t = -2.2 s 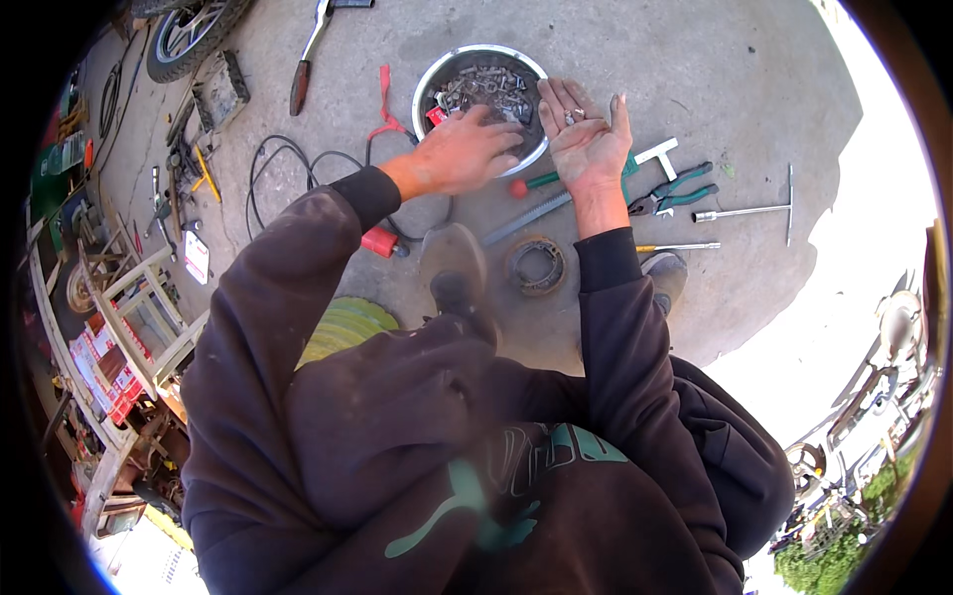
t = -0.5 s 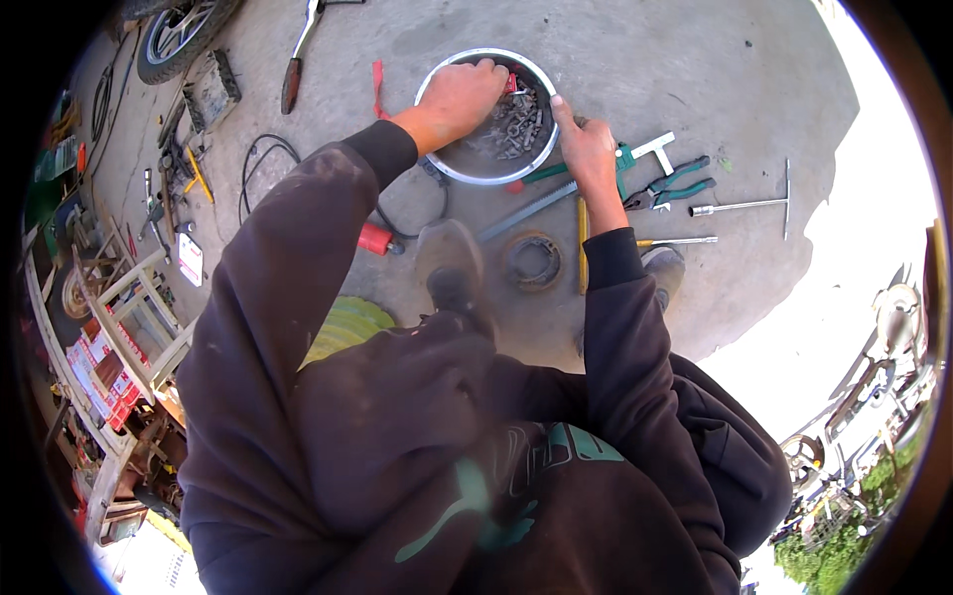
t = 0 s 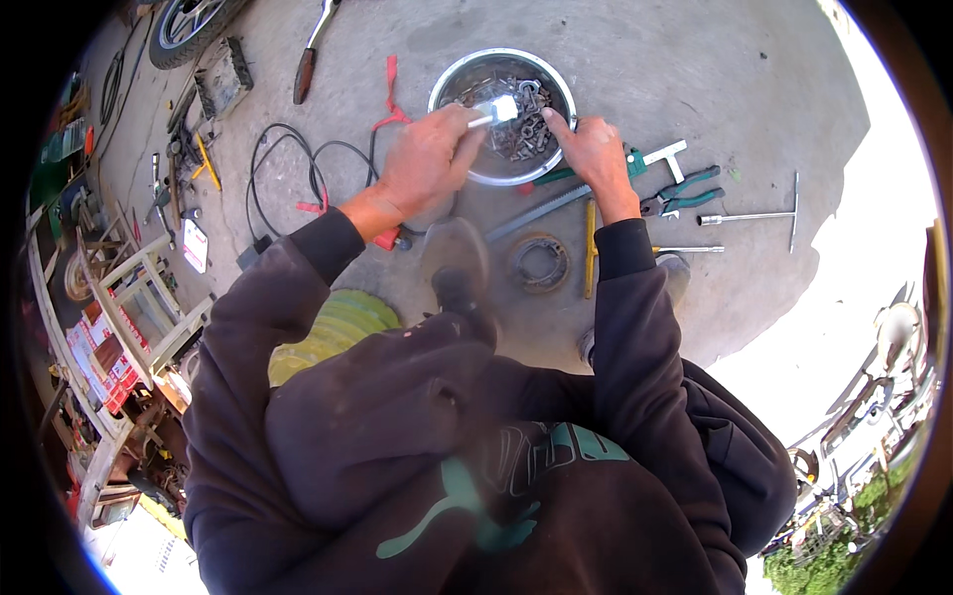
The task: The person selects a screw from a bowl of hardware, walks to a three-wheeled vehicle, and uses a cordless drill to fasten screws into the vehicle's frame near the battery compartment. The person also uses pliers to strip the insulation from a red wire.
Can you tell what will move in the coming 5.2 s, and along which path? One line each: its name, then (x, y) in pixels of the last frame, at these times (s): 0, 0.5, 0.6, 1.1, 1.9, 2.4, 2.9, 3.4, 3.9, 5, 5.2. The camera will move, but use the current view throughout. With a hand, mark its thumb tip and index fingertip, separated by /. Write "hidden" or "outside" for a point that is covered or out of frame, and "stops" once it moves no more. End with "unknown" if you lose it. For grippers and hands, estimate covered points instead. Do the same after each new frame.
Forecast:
red and white glue tube: (479, 116) (393, 106) (378, 106) stops
handful of small screws: hidden hidden hidden hidden hidden hidden hidden (577, 122) (566, 96) hidden hidden
left hand: (473, 130)/(473, 118) (432, 78)/(415, 64) (480, 97)/(462, 80) (480, 149)/(465, 139) (504, 111)/(507, 104) (502, 109)/(508, 98) (502, 110)/(496, 103) (480, 109)/(470, 101) (515, 63)/(509, 43) (549, 205)/(543, 133) (529, 175)/(500, 111)
right hand: (551, 112)/(575, 142) (553, 118)/(571, 142) (555, 118)/(573, 142) (553, 120)/(568, 144) (555, 129)/(566, 148) (553, 131)/(563, 149) (546, 128)/(563, 158) (590, 80)/(564, 104) (593, 69)/(567, 76) (599, 92)/(577, 112) (599, 93)/(578, 112)

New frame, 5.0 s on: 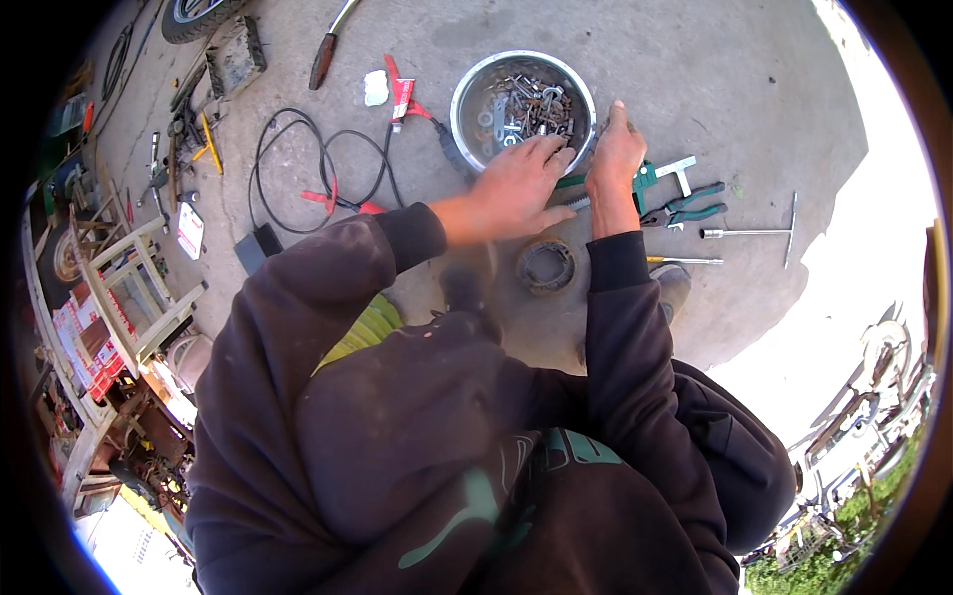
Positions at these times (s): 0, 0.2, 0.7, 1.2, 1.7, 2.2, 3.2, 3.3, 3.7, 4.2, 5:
left hand: (564, 210)/(564, 140) (546, 180)/(522, 114) (568, 214)/(567, 150) (539, 189)/(531, 124) (535, 195)/(525, 167) (539, 187)/(497, 140) (522, 162)/(506, 134) (534, 155)/(530, 120) (514, 160)/(504, 124) (536, 162)/(554, 144) (518, 134)/(545, 122)
right hand: (618, 105)/(595, 122) (619, 106)/(596, 122) (617, 106)/(595, 125) (616, 106)/(593, 123) (617, 107)/(596, 125) (614, 107)/(593, 126) (572, 122)/(580, 147) (572, 123)/(576, 144) (570, 124)/(572, 141) (572, 127)/(573, 144) (582, 113)/(573, 145)

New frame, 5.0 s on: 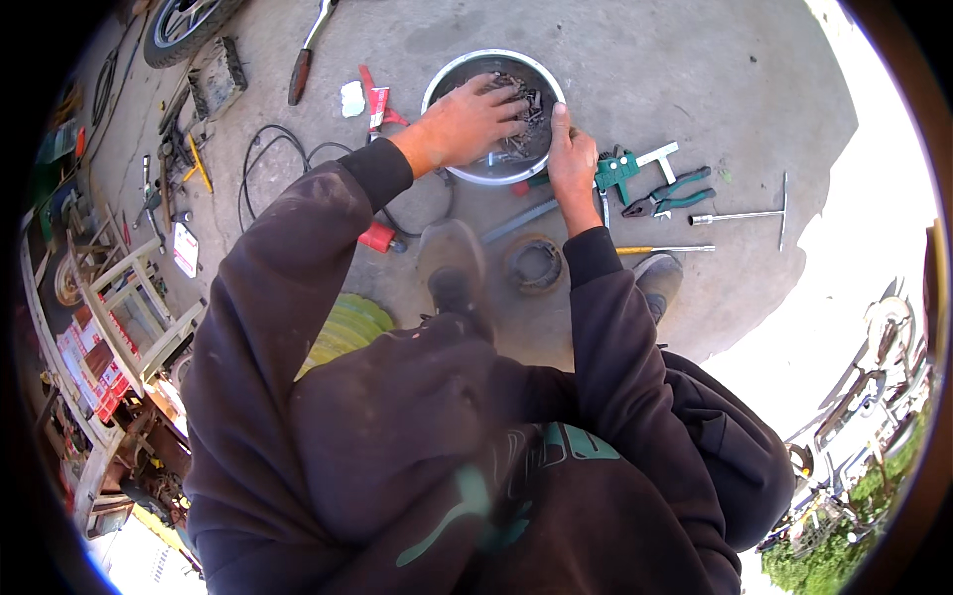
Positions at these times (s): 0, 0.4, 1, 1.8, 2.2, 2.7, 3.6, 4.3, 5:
metal bowl of hardware: (493, 118) (496, 116) (494, 116) (494, 115) (493, 113) (494, 113) (473, 105) stops
red and white glue tube: (378, 107) (378, 107) (378, 107) (378, 107) (378, 107) (378, 107) (381, 82) (414, 130) (449, 129)
small white plastic packet: (351, 98) (351, 98) (351, 98) (351, 98) (351, 98) (351, 98) hidden (455, 83) (472, 103)
handful of small screws: hidden hidden hidden hidden hidden hidden hidden (605, 85) outside
left hand: (497, 133)/(523, 119) (477, 125)/(490, 106) (479, 112)/(481, 104) (484, 124)/(496, 119) (489, 102)/(507, 86) (473, 86)/(502, 68) (395, 98)/(364, 75) (444, 87)/(453, 58) outside
right hand: (558, 107)/(553, 140) (560, 108)/(554, 140) (557, 107)/(552, 140) (556, 107)/(548, 139) (553, 106)/(551, 141) (554, 105)/(549, 140) (596, 96)/(592, 124) (673, 81)/(594, 48) unknown

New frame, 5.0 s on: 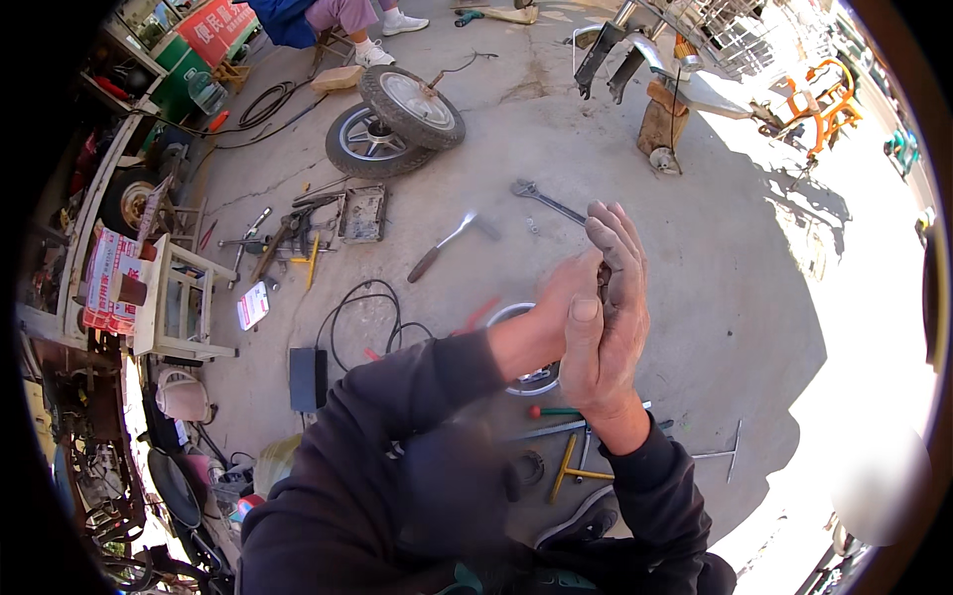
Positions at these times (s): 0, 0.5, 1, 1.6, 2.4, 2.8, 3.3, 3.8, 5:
left hand: (616, 285)/(627, 305) (612, 444)/(612, 468) (635, 464)/(648, 474) (457, 592)/(465, 591) (138, 314)/(152, 368) outside unknown
right hand: (583, 301)/(600, 231) (596, 508)/(602, 488) (711, 396)/(676, 425) (767, 479)/(765, 494) outside unknown

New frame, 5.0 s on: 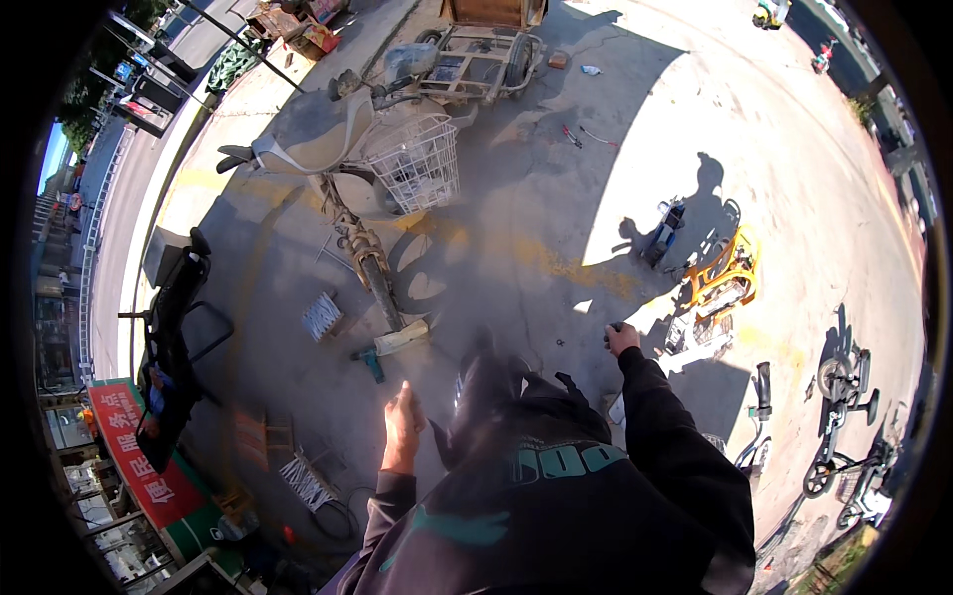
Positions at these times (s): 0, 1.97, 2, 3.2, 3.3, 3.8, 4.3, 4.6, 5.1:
bundle of white cables with red and black ends: (578, 137) (578, 137) (584, 137) (580, 138) (580, 127) (547, 66) (579, 97) (552, 107) hidden
small red connector piece: hidden (541, 119) (541, 119) hidden hidden hidden hidden hidden (549, 344)
left hand: (406, 384)/(418, 400) (554, 143)/(552, 149) (550, 139)/(548, 145) (555, 191)/(556, 199) (558, 190)/(560, 198) (566, 177)/(571, 188) (663, 261)/(664, 264) (628, 290)/(633, 288) (551, 347)/(553, 336)
right hand: (607, 328)/(607, 333) (604, 141)/(605, 136) (604, 140)/(605, 137) (588, 143)/(590, 145) (588, 133)/(591, 136) (553, 66)/(552, 72) (587, 88)/(590, 89) (566, 96)/(569, 96) (484, 170)/(487, 171)

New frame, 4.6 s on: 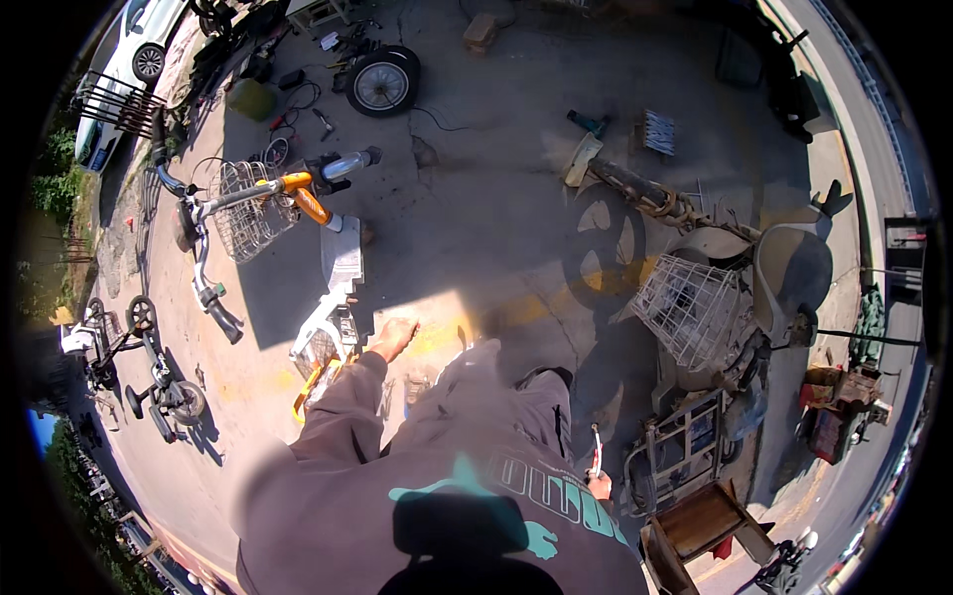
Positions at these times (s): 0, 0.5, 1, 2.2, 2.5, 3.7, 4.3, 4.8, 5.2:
bundle of white cables with red and black ends: (597, 454) hidden hidden (589, 5) (589, 20) (635, 120) (642, 17) (711, 25) (802, 96)
small red connector piece: hidden (472, 204) (427, 22) hidden hidden hidden hidden hidden hidden
teal cordless drill: (590, 123) (590, 123) (590, 123) (590, 123) (590, 123) (589, 121) (509, 134) (612, 90) (663, 97)
folding stool with blue woven seat: (657, 132) (657, 132) (657, 132) (657, 132) (657, 132) (671, 139) (639, 7) (714, 28) (812, 105)
left hand: (426, 319)/(422, 326) (467, 212)/(472, 223) (407, 42)/(414, 46) (593, 16)/(591, 23) (588, 26)/(579, 27) (658, 123)/(645, 123) (639, 9)/(641, 5) (707, 21)/(706, 16) (802, 90)/(803, 88)
right hand: (591, 472)/(587, 474) (631, 347)/(627, 349) (652, 253)/(649, 256) (597, 10)/(610, 16) (615, 48)/(615, 57) (589, 108)/(583, 113) (513, 108)/(500, 128) (616, 68)/(597, 76) (671, 79)/(652, 81)

